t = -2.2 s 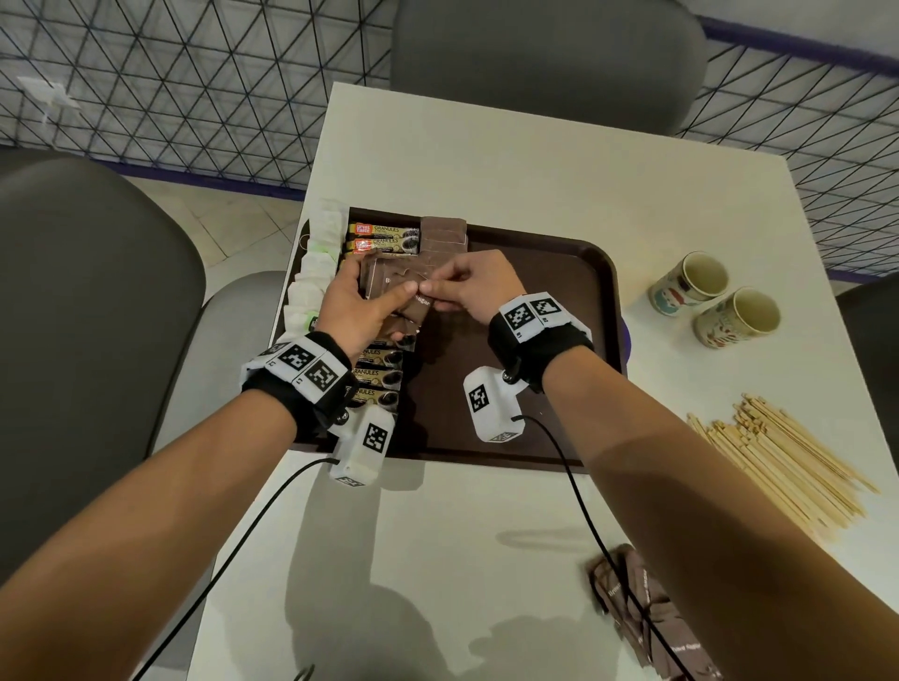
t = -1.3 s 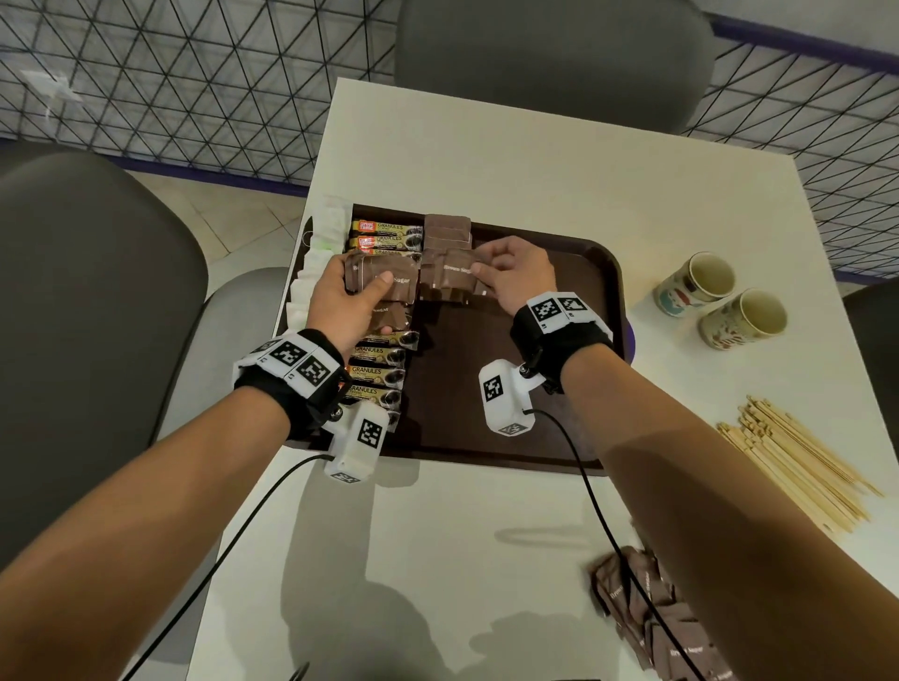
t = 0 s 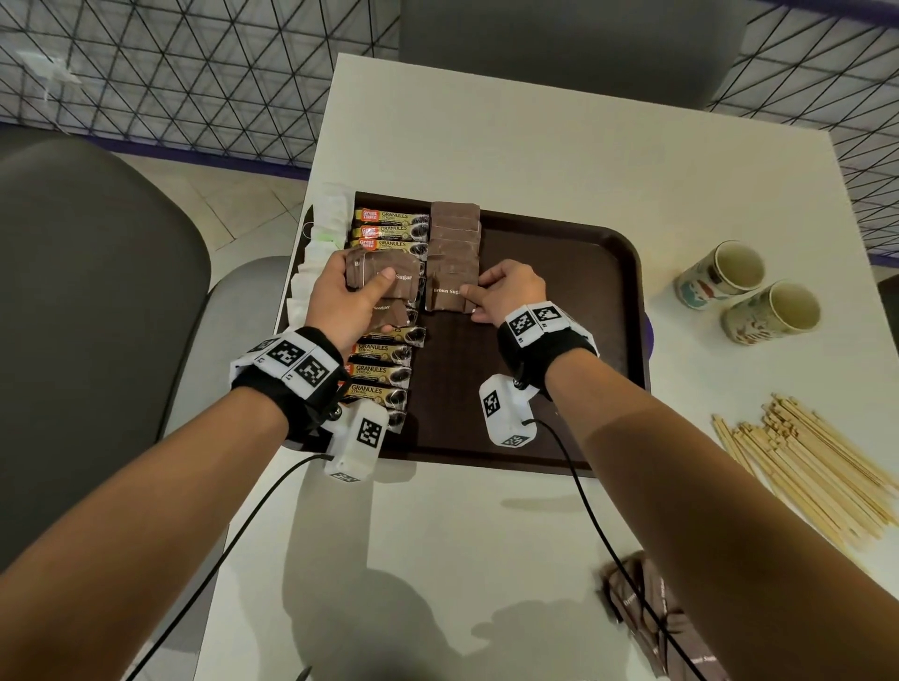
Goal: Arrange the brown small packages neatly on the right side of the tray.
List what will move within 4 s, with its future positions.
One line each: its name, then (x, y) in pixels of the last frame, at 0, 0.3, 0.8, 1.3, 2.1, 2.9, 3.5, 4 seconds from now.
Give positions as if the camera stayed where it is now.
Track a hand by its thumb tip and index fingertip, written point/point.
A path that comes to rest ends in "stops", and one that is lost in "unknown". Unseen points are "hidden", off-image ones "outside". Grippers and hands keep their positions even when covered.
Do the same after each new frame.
stack of brown sugar packets: (385, 282) (390, 287) (397, 307) (381, 300) (377, 300) (397, 320) (403, 335) (388, 322)
brown sugar packet: hidden hidden (426, 299) (477, 292) (451, 307) (449, 318) (449, 318) hidden
brown sugar packet: hidden hidden hidden hidden hidden (402, 287) (416, 293) (464, 319)
left hand: (390, 268)/(376, 255) (396, 273)/(384, 262) (414, 283)/(399, 272) (381, 277)/(377, 272) (379, 279)/(372, 273) (400, 286)/(398, 272) (414, 299)/(419, 299) (390, 291)/(402, 280)
right hand: (459, 285)/(477, 283) (465, 269)/(485, 275) (436, 291)/(437, 286) (501, 295)/(486, 276) (472, 306)/(485, 277) (426, 276)/(434, 275) (424, 289)/(433, 286) (476, 309)/(473, 304)

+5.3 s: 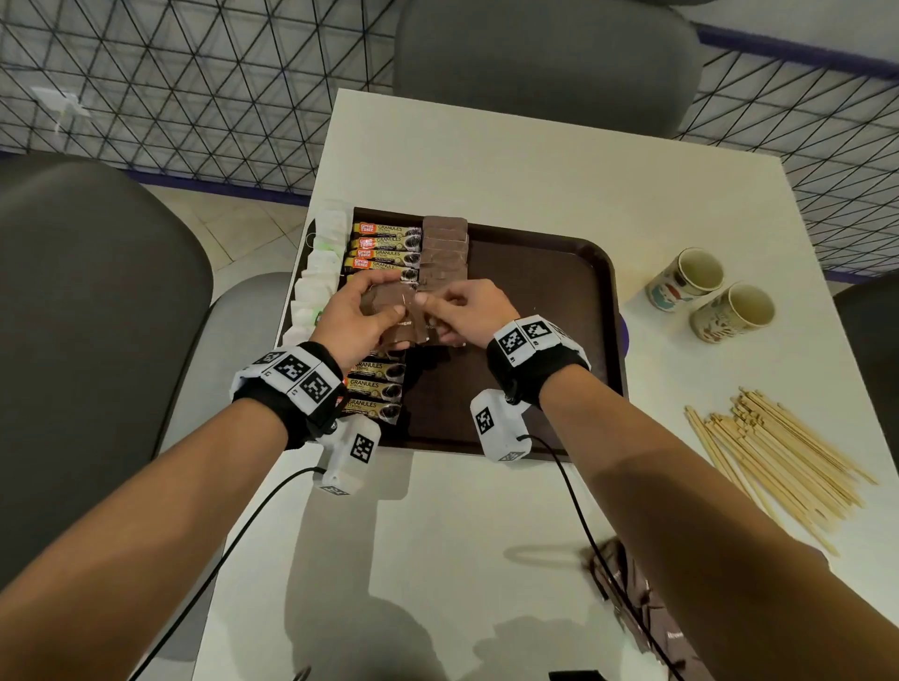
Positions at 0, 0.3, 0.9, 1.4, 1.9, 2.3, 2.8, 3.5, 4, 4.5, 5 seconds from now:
stack of brown sugar packets: (391, 315) (389, 317) (370, 320) (373, 322) (378, 324) (395, 335) (397, 349) (375, 343) (370, 342) (373, 342) (386, 344)
brown sugar packet: (406, 310) (409, 314) (459, 330) (439, 343) (439, 343) (441, 352) hidden hidden hidden hidden hidden
brown sugar packet: hidden hidden hidden hidden hidden (406, 331) (411, 345) (449, 336) (443, 365) stops
left hand: (404, 308)/(403, 275) (413, 311)/(400, 286) (368, 304)/(373, 288) (372, 308)/(376, 291) (378, 309)/(383, 292) (402, 327)/(412, 298) (419, 346)/(406, 286) (389, 338)/(380, 308) (384, 337)/(373, 307) (385, 335)/(376, 307) (390, 334)/(390, 310)
right hand: (414, 296)/(424, 307) (414, 333)/(417, 320) (470, 331)/(477, 328) (448, 346)/(461, 342) (444, 340)/(461, 338) (414, 307)/(432, 317) (420, 330)/(428, 327) (459, 335)/(467, 325) (460, 356)/(461, 350) (452, 355)/(460, 350) (433, 318)/(447, 326)

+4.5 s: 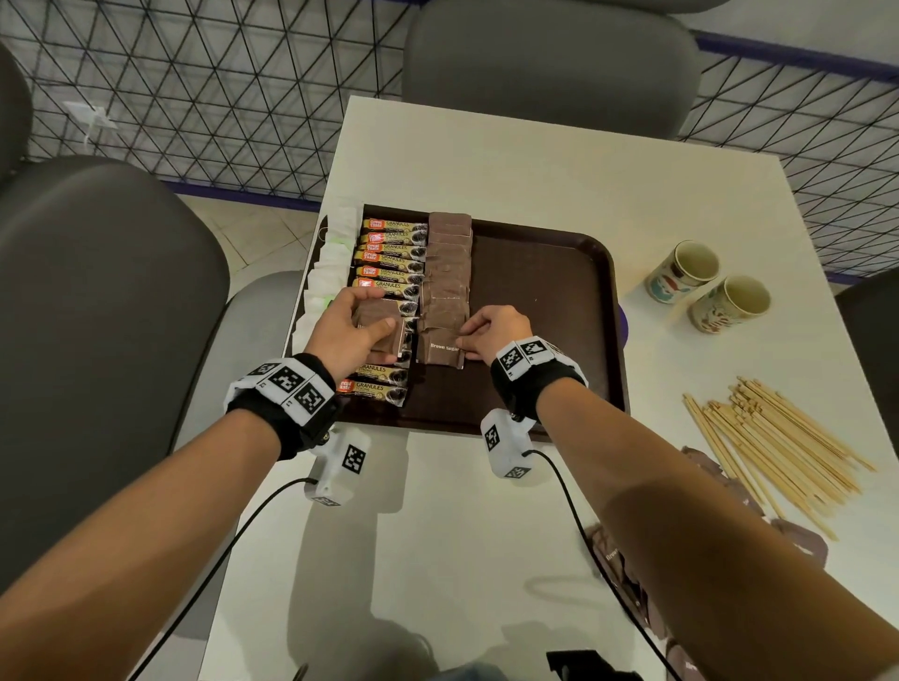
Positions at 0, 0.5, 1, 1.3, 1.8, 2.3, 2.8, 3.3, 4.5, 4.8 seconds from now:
stack of brown sugar packets: (381, 327) (393, 329) (385, 324) (371, 315) (382, 318) (398, 332) (426, 351) (439, 379) stops
brown sugar packet: hidden (399, 327) (421, 331) (446, 349) (437, 363) (436, 363) hidden hidden hidden hidden
left hand: (392, 320)/(383, 294) (396, 320)/(397, 297) (391, 313)/(397, 299) (369, 306)/(365, 287) (378, 308)/(374, 294) (400, 327)/(398, 312) (412, 340)/(411, 332) (420, 357)/(418, 356) (492, 403)/(484, 358) (557, 495)/(554, 444)
right hand: (456, 342)/(463, 336) (437, 305)/(451, 313) (438, 327)/(451, 322) (460, 347)/(472, 340) (455, 358)/(464, 354) (453, 343)/(469, 343) (434, 355)/(443, 343) (447, 364)/(453, 362) (511, 369)/(524, 336) (595, 450)/(605, 410)

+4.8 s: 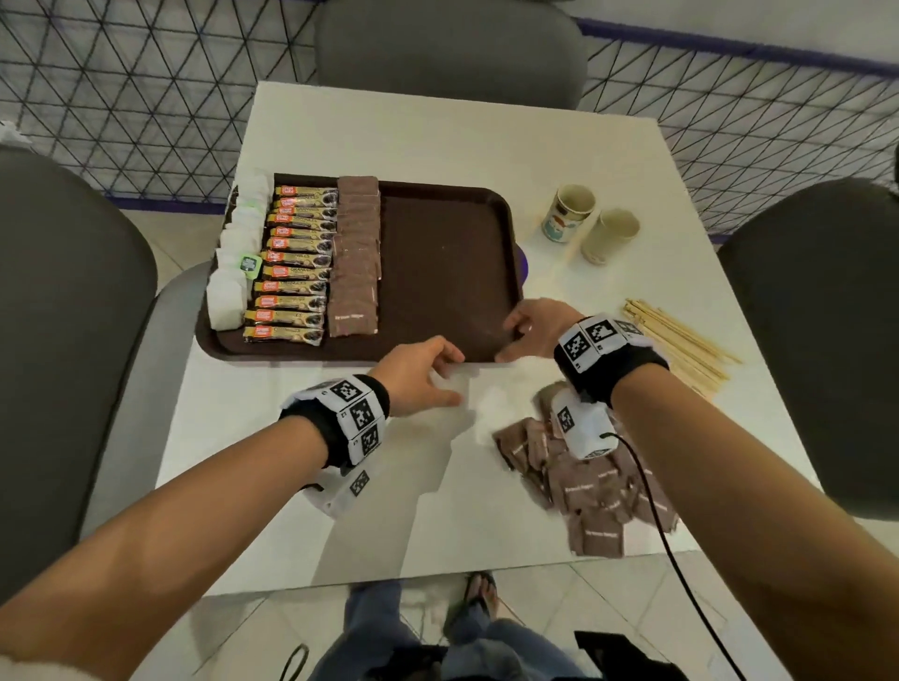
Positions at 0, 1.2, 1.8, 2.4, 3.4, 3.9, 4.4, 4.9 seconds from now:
bunch of brown sugar packets: (548, 447) (560, 420) (525, 379) (455, 353) (316, 294) (309, 295) (302, 289) (285, 281)
brown sugar packet: hidden hidden hidden hidden (357, 240) (339, 263) (340, 239) (362, 288)
left hand: (463, 400)/(461, 360) (551, 450)/(536, 443) (530, 397)/(525, 368) (462, 333)/(463, 323) (324, 272)/(325, 271) (325, 274)/(324, 272) (314, 271)/(313, 268) (290, 259)/(292, 259)
right hand: (496, 359)/(506, 328) (572, 432)/(563, 396) (534, 395)/(534, 363) (432, 355)/(441, 340) (354, 246)/(347, 240) (335, 266)/(333, 249) (344, 242)/(346, 221) (375, 287)/(378, 272)

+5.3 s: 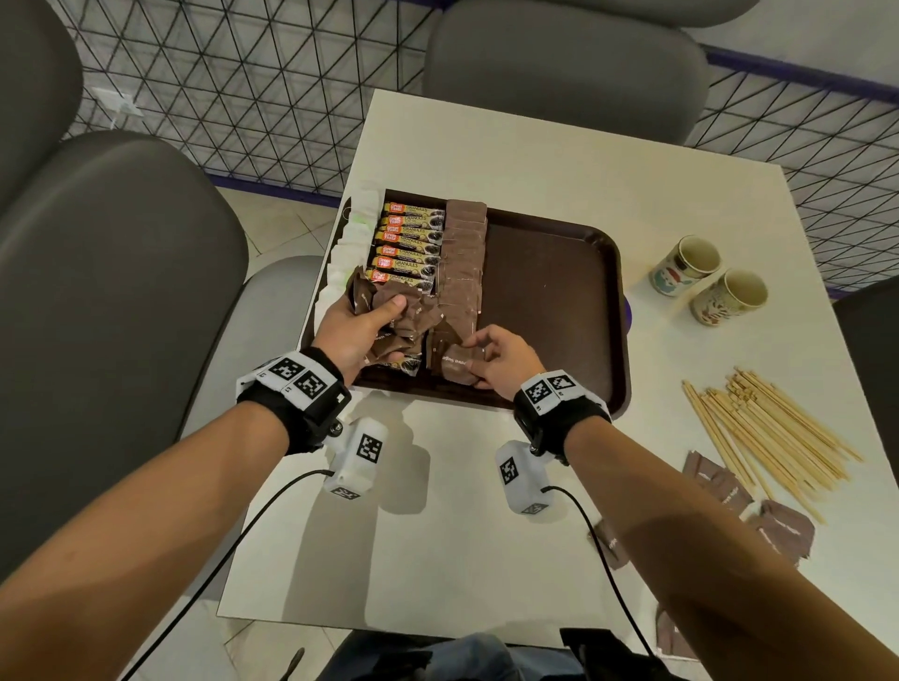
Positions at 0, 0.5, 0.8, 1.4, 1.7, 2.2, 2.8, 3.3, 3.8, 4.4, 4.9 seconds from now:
brown sugar packet: hidden hidden hidden (441, 321) (438, 324) (461, 348) (447, 367) (445, 366) (447, 367) hidden hidden
brown sugar packet: hidden hidden hidden hidden hidden hidden hidden hidden (433, 324) (448, 364) (443, 369)
left hand: (403, 296)/(400, 293) (397, 301)/(393, 298) (399, 299)/(394, 296) (434, 318)/(426, 305) (417, 313)/(409, 298) (399, 305)/(392, 296) stops
right hand: (469, 363)/(464, 348) (463, 365)/(455, 351) (463, 356)/(452, 337) (434, 314)/(438, 268) (438, 317)/(452, 296) (478, 334)/(474, 332) (465, 357)/(465, 354) (460, 342)/(470, 348) (435, 320)/(446, 312) (452, 360)/(461, 358) (454, 375)/(459, 364)

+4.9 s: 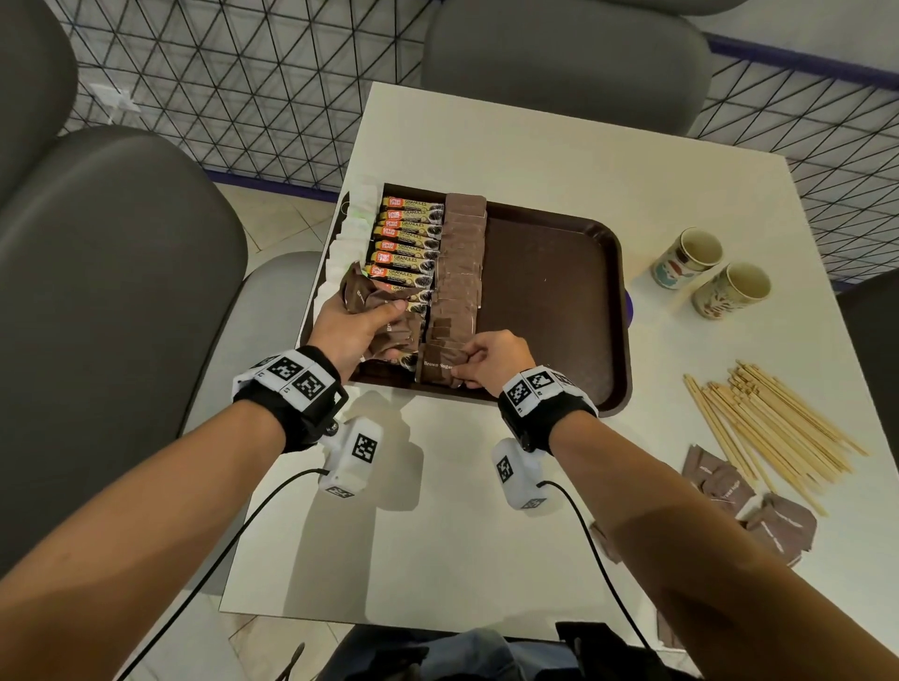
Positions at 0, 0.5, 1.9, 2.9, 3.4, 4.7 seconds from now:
bunch of brown sugar packets: (384, 316) (384, 314) (449, 275) (451, 219) stops
brown sugar packet: hidden hidden (490, 246) (510, 211) (506, 210) (511, 201)
left hand: (403, 302)/(398, 293) (404, 302)/(397, 292) (461, 259)/(461, 247) (466, 210)/(469, 203) stops
right hand: (454, 370)/(459, 359) (459, 369)/(463, 356) (500, 251)/(496, 250) (514, 220)/(521, 219) (515, 215)/(524, 206) (474, 226)/(475, 233)

